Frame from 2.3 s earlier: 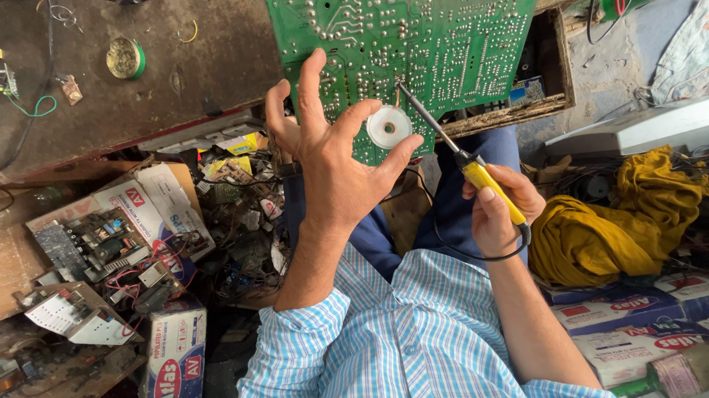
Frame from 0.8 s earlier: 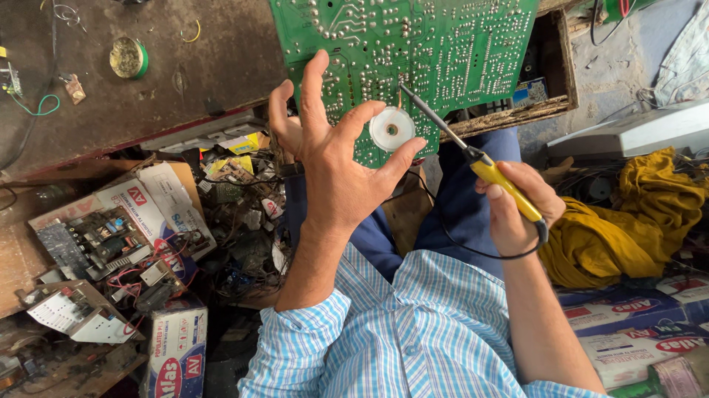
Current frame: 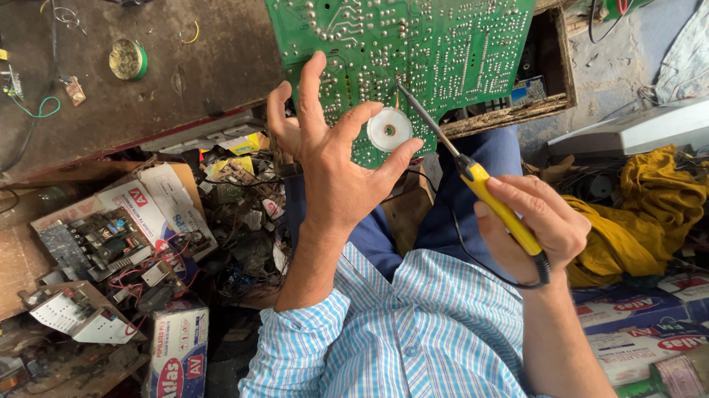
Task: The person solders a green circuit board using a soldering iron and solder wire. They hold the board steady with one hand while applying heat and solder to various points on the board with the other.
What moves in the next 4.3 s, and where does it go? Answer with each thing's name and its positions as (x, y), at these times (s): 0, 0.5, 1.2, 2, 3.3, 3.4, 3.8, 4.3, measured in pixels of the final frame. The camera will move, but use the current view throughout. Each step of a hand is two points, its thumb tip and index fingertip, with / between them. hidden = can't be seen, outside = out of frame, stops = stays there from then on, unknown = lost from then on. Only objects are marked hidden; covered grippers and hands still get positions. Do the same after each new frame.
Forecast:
yellow-handled soldering iron: (474, 176) (486, 175) (577, 189) (273, 112) (150, 72) (146, 72) (336, 145) (611, 197)
small white spool of solder wick: (389, 129) (385, 135) (241, 111) (110, 90) (114, 80) (120, 79) (122, 97) (377, 144)
left hand: (414, 144)/(379, 117) (410, 153)/(376, 123) (149, 316)/(147, 273) (125, 79)/(110, 77) (123, 73)/(123, 84) (130, 74)/(126, 83) (132, 92)/(117, 82) (404, 156)/(365, 125)
right hand: (483, 194)/(494, 177) (504, 195)/(517, 178) (598, 213)/(608, 193) (302, 133)/(299, 108) (164, 79)/(159, 62) (157, 78)/(153, 61) (347, 162)/(359, 141) (649, 283)/(644, 247)

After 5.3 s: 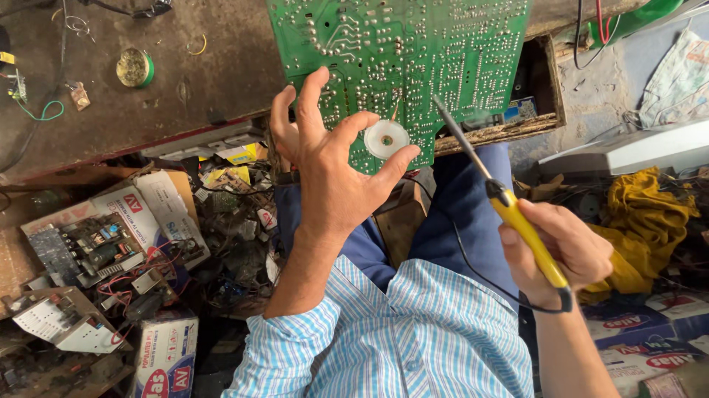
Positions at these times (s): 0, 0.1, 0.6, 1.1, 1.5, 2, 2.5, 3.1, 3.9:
yellow-handled soldering iron: (504, 203) (491, 200) (472, 187) (484, 176) (488, 170) (490, 168) (493, 167) (491, 173) (566, 218)
left hand: (414, 153)/(376, 127) (414, 153)/(377, 127) (414, 149)/(375, 126) (418, 148)/(381, 123) (421, 148)/(384, 124) (421, 147)/(383, 121) (423, 149)/(386, 123) (418, 152)/(381, 127) (160, 311)/(145, 288)
right hand: (510, 220)/(530, 201) (497, 213)/(515, 194) (478, 202)/(494, 184) (500, 193)/(500, 172) (509, 186)/(504, 166) (511, 182)/(506, 162) (514, 181)/(507, 161) (509, 191)/(509, 169) (590, 239)/(586, 215)

